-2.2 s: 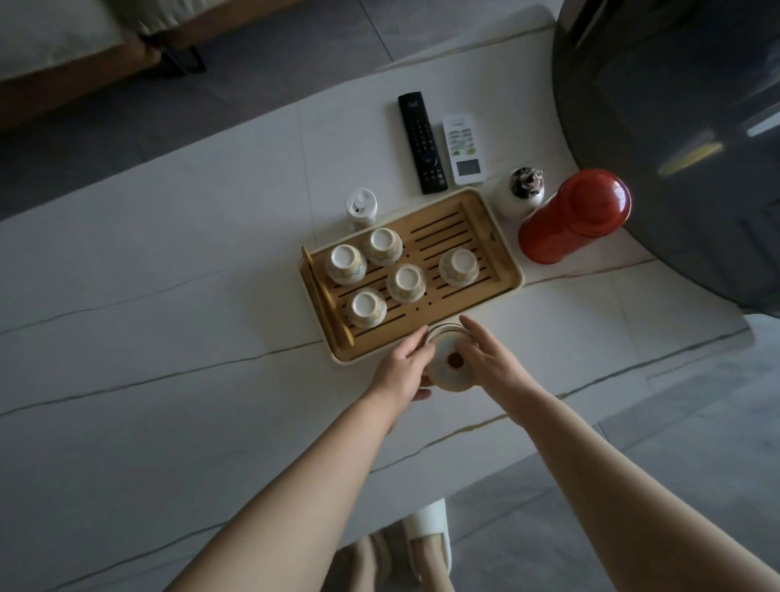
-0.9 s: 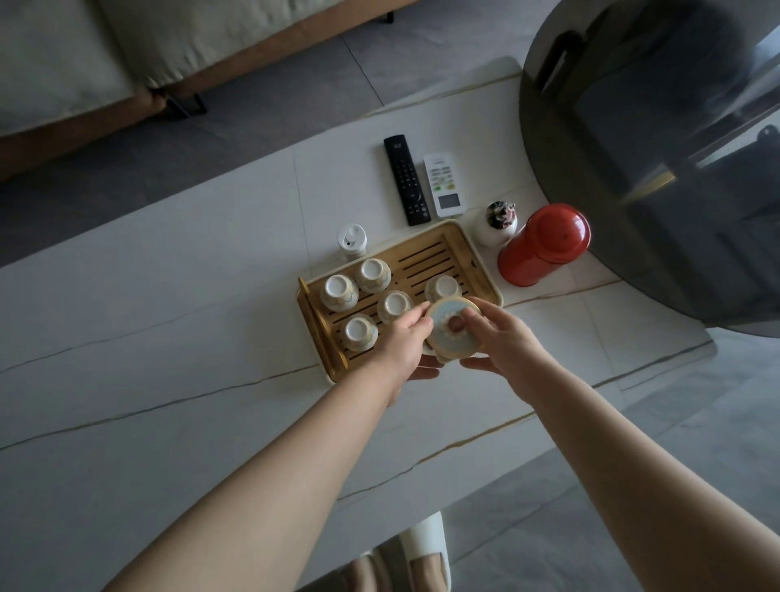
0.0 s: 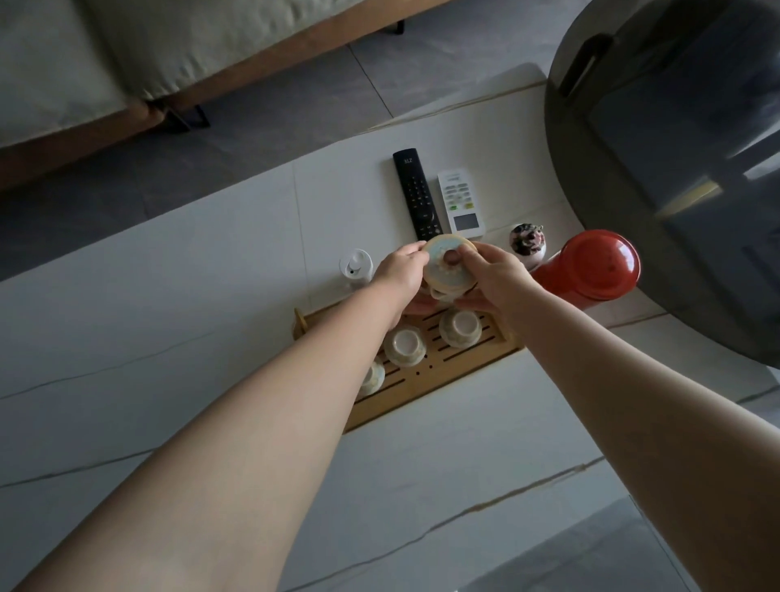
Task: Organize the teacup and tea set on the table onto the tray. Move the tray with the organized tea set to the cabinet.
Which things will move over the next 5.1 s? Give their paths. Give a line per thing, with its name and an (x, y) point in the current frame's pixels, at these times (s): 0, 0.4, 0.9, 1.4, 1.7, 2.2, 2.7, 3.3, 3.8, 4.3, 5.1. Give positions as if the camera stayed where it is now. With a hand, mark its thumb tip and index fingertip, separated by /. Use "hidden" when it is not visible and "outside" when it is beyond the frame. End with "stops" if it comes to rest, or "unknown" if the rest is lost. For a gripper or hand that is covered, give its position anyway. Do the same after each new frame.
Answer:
ceramic teapot with blue lid: (448, 267) (447, 273) (448, 274) (448, 274) (446, 288) (444, 314) (448, 319) (511, 345) (663, 442) outside hidden
bamboo tea tray with cups: (414, 342) (414, 342) (414, 342) (407, 337) (403, 346) (391, 365) (395, 372) (432, 404) (521, 490) outside outside
left hand: (424, 254)/(427, 243) (421, 264)/(424, 249) (352, 308)/(346, 298) (331, 346)/(300, 351) (313, 351)/(297, 361) (279, 364)/(280, 361) (287, 369)/(284, 360) (299, 380)/(302, 364) (338, 399)/(339, 373) (533, 518)/(533, 468) outside
right hand: (456, 244)/(452, 247) (455, 246)/(454, 243) (507, 272)/(498, 275) (482, 296)/(486, 292) (490, 312)/(491, 315) (491, 339)/(493, 325) (492, 346)/(496, 332) (558, 383)/(562, 368) (705, 506)/(706, 481) outside unknown

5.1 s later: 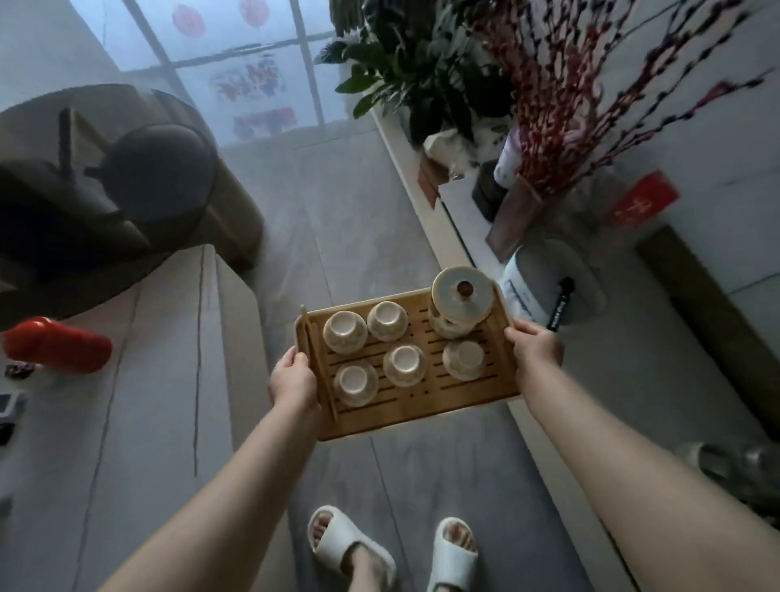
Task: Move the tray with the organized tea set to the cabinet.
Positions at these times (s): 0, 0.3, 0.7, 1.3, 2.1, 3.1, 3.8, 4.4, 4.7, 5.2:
ceramic teapot with blue lid: (459, 300) (557, 329) (642, 363) (686, 375) (679, 354) (657, 348) (662, 350) (671, 350) (680, 342) (686, 344)
bamboo tea tray with cups: (408, 361) (499, 385) (572, 405) (615, 415) (636, 398) (613, 388) (621, 387) (630, 388) (640, 381) (645, 383)
left hand: (300, 354)/(300, 343) (393, 367)/(391, 354) (469, 376)/(476, 362) (520, 389)/(535, 378) (557, 390)/(571, 391) (545, 383)/(559, 379) (564, 390)/(552, 382) (582, 407)/(549, 390) (598, 406)/(564, 387) (620, 437)/(590, 404)
right hand: (504, 331)/(509, 320) (597, 366)/(599, 353) (675, 404)/(676, 395) (712, 413)/(710, 402) (705, 374)/(697, 367) (672, 370)/(673, 356) (687, 391)/(681, 365) (618, 440)/(625, 422) (632, 432)/(641, 413) (653, 443)/(650, 427)

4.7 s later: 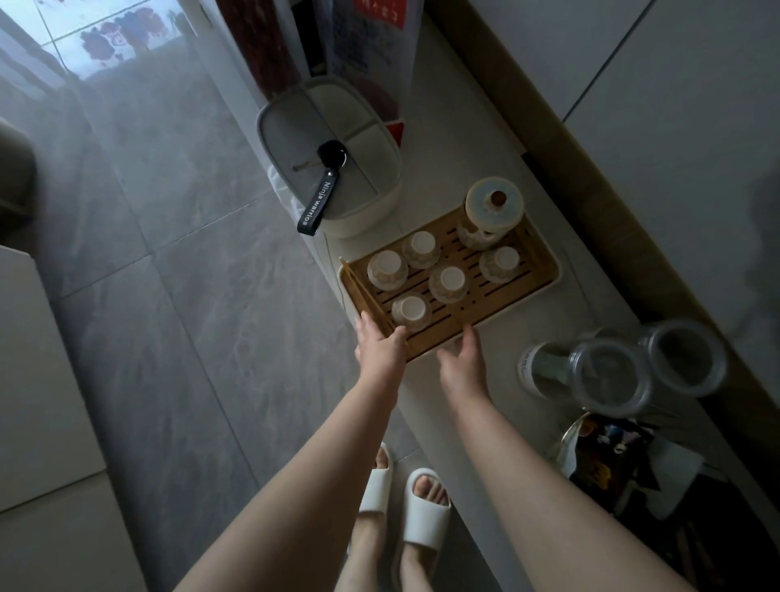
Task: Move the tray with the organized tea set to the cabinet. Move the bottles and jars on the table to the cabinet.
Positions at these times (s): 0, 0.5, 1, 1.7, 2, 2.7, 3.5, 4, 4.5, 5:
left hand: (399, 324)/(365, 306) (400, 368)/(371, 328) (317, 568)/(307, 551) unknown
right hand: (445, 350)/(466, 321) (444, 368)/(456, 342) (389, 515)/(398, 465) unknown

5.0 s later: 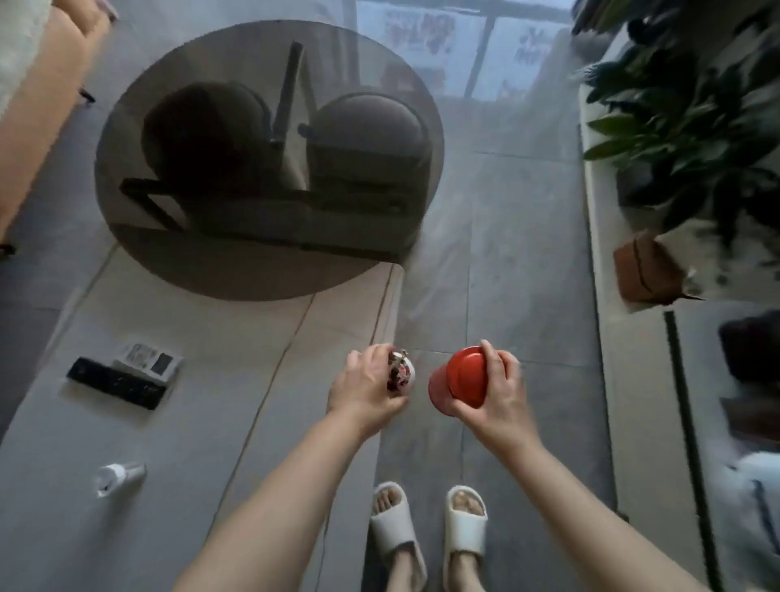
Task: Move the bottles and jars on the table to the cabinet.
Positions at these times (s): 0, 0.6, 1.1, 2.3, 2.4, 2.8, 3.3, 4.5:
red thermos bottle: (462, 380) (728, 543) outside outside outside outside outside hidden
small white jar with patterned top: (399, 372) (676, 507) outside outside outside outside outside hidden
left hand: (407, 388)/(390, 345) (677, 529)/(676, 480) outside outside outside outside outside outside/(466, 578)
right hand: (445, 397)/(482, 342) (736, 565)/outside outside outside outside outside outside outside/(545, 572)

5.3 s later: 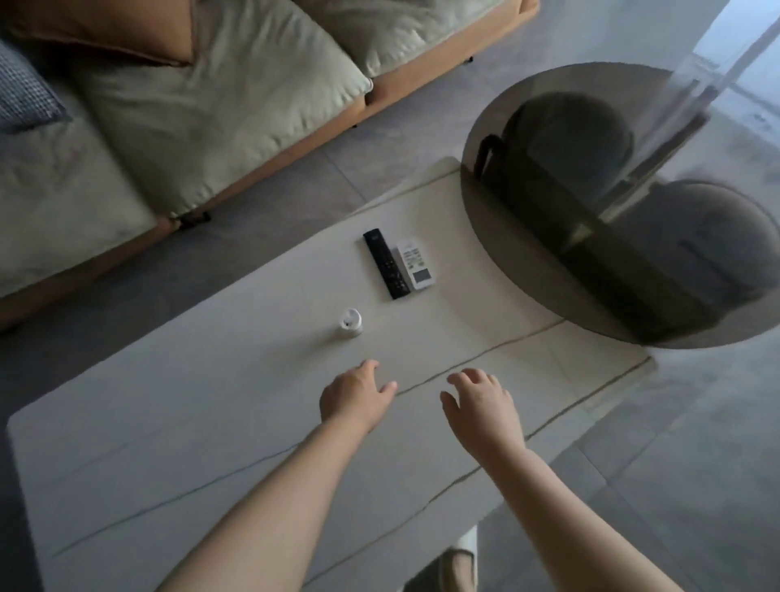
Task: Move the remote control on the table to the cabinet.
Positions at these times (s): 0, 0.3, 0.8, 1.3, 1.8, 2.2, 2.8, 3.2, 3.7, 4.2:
small white-lidded toothpick jar: (351, 323) (351, 323) (353, 320) hidden hidden hidden (414, 368) (473, 430) outside outside
black remote control: (386, 262) (386, 262) (386, 262) (386, 262) (386, 262) (376, 268) (431, 352) (517, 414) outside outside
white remote control: (416, 264) (416, 264) (416, 264) (412, 260) (387, 259) (392, 272) (451, 358) (542, 433) outside outside
left hand: (393, 376)/(374, 358) (378, 334)/(360, 314) (361, 329)/(351, 303) (358, 306)/(357, 290) (356, 303)/(358, 286) (357, 310)/(359, 291) (422, 366)/(406, 345) (485, 441)/(476, 407) outside outside
right hand: (443, 385)/(447, 371) (423, 331)/(425, 316) (414, 294)/(416, 276) (407, 279)/(424, 249) (382, 282)/(400, 253) (383, 299)/(404, 268) (444, 381)/(463, 347) (523, 467)/(545, 445) outside outside

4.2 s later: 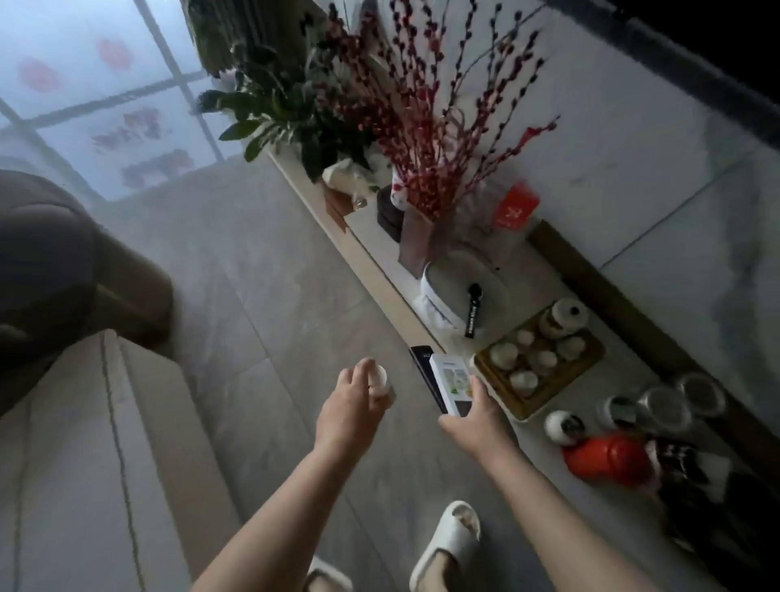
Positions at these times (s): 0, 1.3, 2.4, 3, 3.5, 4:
small white-lidded toothpick jar: (377, 381) (469, 286) (530, 329) (654, 526) (644, 526) (632, 520)
black remote control: (427, 373) (494, 284) stops
white remote control: (452, 383) (507, 290) (497, 282) stops
left hand: (389, 390)/(375, 365) (473, 293)/(467, 273) (535, 347)/(529, 318) (630, 528)/(641, 512) (630, 530)/(628, 511) (620, 528)/(609, 496)
right hand: (441, 416)/(470, 371) (497, 293)/(515, 296) (536, 325)/(532, 322) (654, 528)/(662, 520) (638, 530)/(645, 528) (639, 535)/(638, 523)

